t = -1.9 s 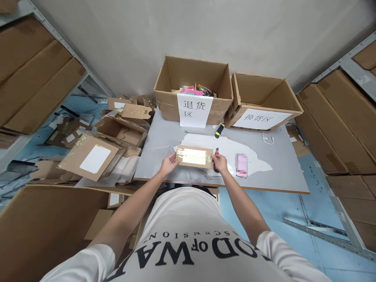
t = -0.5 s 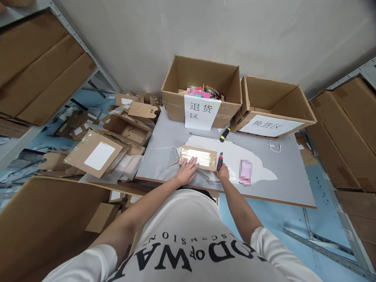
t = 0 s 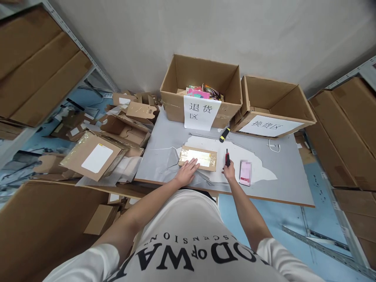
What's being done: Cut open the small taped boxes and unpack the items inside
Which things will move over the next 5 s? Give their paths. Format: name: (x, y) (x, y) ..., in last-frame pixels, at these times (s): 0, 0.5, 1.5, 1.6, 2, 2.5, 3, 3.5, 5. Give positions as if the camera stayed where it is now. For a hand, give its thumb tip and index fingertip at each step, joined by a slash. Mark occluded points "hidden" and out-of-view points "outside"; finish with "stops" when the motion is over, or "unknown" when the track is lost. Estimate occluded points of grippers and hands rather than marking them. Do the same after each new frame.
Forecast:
red and black utility knife: (227, 159) (210, 153) (195, 155) (194, 154) (198, 154) (225, 160) (231, 164) (227, 167) (226, 167)
left hand: (193, 176)/(200, 165) (192, 177)/(200, 165) (193, 177)/(199, 165) (193, 176)/(199, 165) (191, 169)/(198, 165) (190, 169)/(198, 164) (190, 169)/(198, 164) (196, 172)/(198, 162) unknown
right hand: (224, 165)/(229, 159) (215, 160)/(212, 152) (200, 159)/(193, 153) (200, 159)/(192, 153) (204, 158)/(197, 155) (233, 163)/(223, 159) (240, 168)/(232, 161) (229, 172)/(228, 166) (228, 172)/(227, 166)

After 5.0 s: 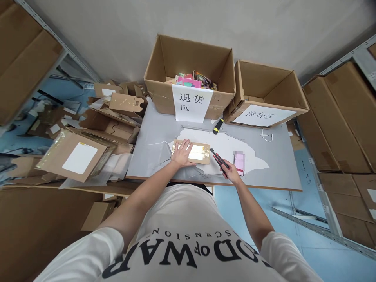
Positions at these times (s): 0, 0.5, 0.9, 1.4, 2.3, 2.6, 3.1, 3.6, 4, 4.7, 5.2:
red and black utility knife: (220, 160) (221, 172) (222, 172) (221, 154) (212, 137) (203, 130) (195, 126) (208, 144) (203, 150) (193, 133) (196, 129)
right hand: (221, 165)/(220, 159) (223, 176)/(219, 170) (225, 177)/(222, 171) (221, 161)/(221, 156) (213, 139)/(212, 138) (205, 131)/(203, 131) (197, 127)/(195, 126) (208, 147)/(209, 145) (203, 153)/(204, 150) (195, 134)/(192, 132) (197, 132)/(198, 129)

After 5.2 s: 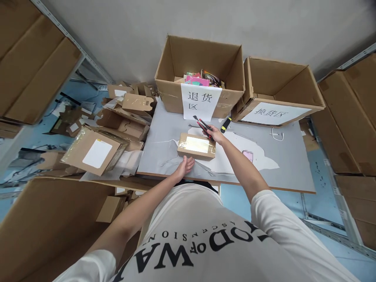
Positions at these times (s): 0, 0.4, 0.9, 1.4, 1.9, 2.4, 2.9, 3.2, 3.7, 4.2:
red and black utility knife: (204, 127) (228, 152) (224, 157) (224, 159) (224, 166) (221, 174) (229, 176) (229, 171) (229, 163) (223, 157)
left hand: (186, 156)/(194, 156) (198, 153)/(193, 138) (198, 157)/(192, 137) (198, 158)/(192, 138) (197, 159)/(192, 138) (198, 159)/(192, 138) (197, 158)/(192, 138) (197, 158)/(192, 138) (194, 151)/(191, 139) (190, 161)/(191, 150)
right hand: (206, 130)/(206, 127) (228, 155)/(227, 151) (225, 161)/(224, 155) (226, 165)/(224, 160) (225, 170)/(223, 165) (223, 178)/(220, 173) (231, 180)/(230, 173) (231, 175)/(231, 168) (232, 169)/(231, 159) (221, 166)/(224, 156)

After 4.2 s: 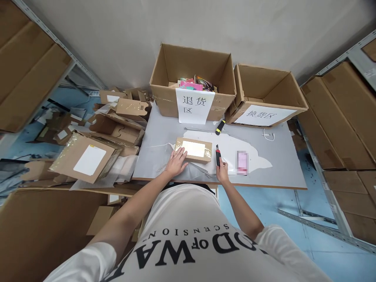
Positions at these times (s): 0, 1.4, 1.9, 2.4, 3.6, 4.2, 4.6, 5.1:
left hand: (187, 163)/(187, 152) (186, 164)/(188, 153) (187, 164)/(187, 153) (188, 164)/(187, 153) (188, 168)/(188, 155) (185, 164)/(188, 153) (179, 162)/(179, 143) (176, 161)/(180, 142)
right hand: (218, 166)/(220, 157) (218, 161)/(223, 153) (199, 150)/(200, 139) (193, 150)/(193, 140) (196, 137)/(197, 139) (201, 136)/(201, 132) (197, 150)/(193, 144) (195, 161)/(193, 151)

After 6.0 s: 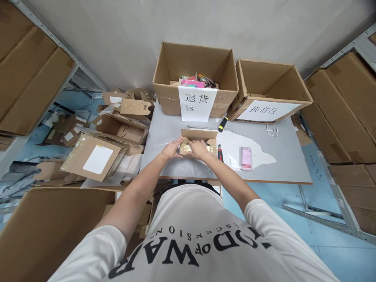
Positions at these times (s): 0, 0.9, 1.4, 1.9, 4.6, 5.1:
white foam wrapping sheet: hidden (199, 144) (199, 144) (199, 143) (191, 147) (191, 147)
left hand: (182, 159)/(184, 140) (181, 154)/(183, 139) (183, 151)/(184, 139) (196, 152)/(195, 151) (192, 159)/(181, 138) (191, 158)/(182, 138)
right hand: (186, 153)/(190, 146) (185, 154)/(185, 155) (198, 165)/(191, 160) (203, 150)/(200, 150) (196, 150)/(192, 149) (193, 151)/(189, 152)

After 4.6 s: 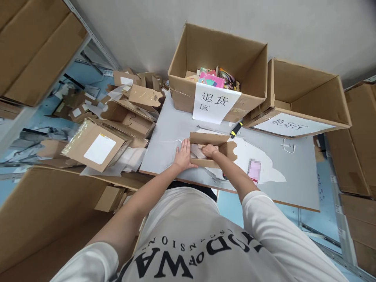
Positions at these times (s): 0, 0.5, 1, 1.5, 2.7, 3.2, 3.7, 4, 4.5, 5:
small taped cardboard box: (210, 150) (210, 149) (209, 150) (211, 156) stops
white foam wrapping sheet: (199, 151) (198, 152) (204, 152) (234, 157) (210, 169) (137, 135) (99, 151) (29, 181) stops
orange illustrated booklet: hidden hidden (209, 153) (213, 154) (190, 169) (200, 158) (210, 154) (210, 154) (211, 158) (214, 162)
left hand: (197, 165)/(190, 141) (196, 164)/(190, 141) (198, 167)/(191, 141) (196, 151)/(192, 140) (183, 166)/(186, 163) (134, 141)/(136, 140) unknown
right hand: (202, 154)/(199, 152) (200, 155)/(195, 154) (208, 149)/(207, 149) (225, 139)/(225, 132) (199, 178)/(199, 173) (205, 171)/(208, 160) (215, 167)/(219, 156) (216, 168)/(219, 156) (220, 173)/(219, 160) (222, 176)/(217, 164)

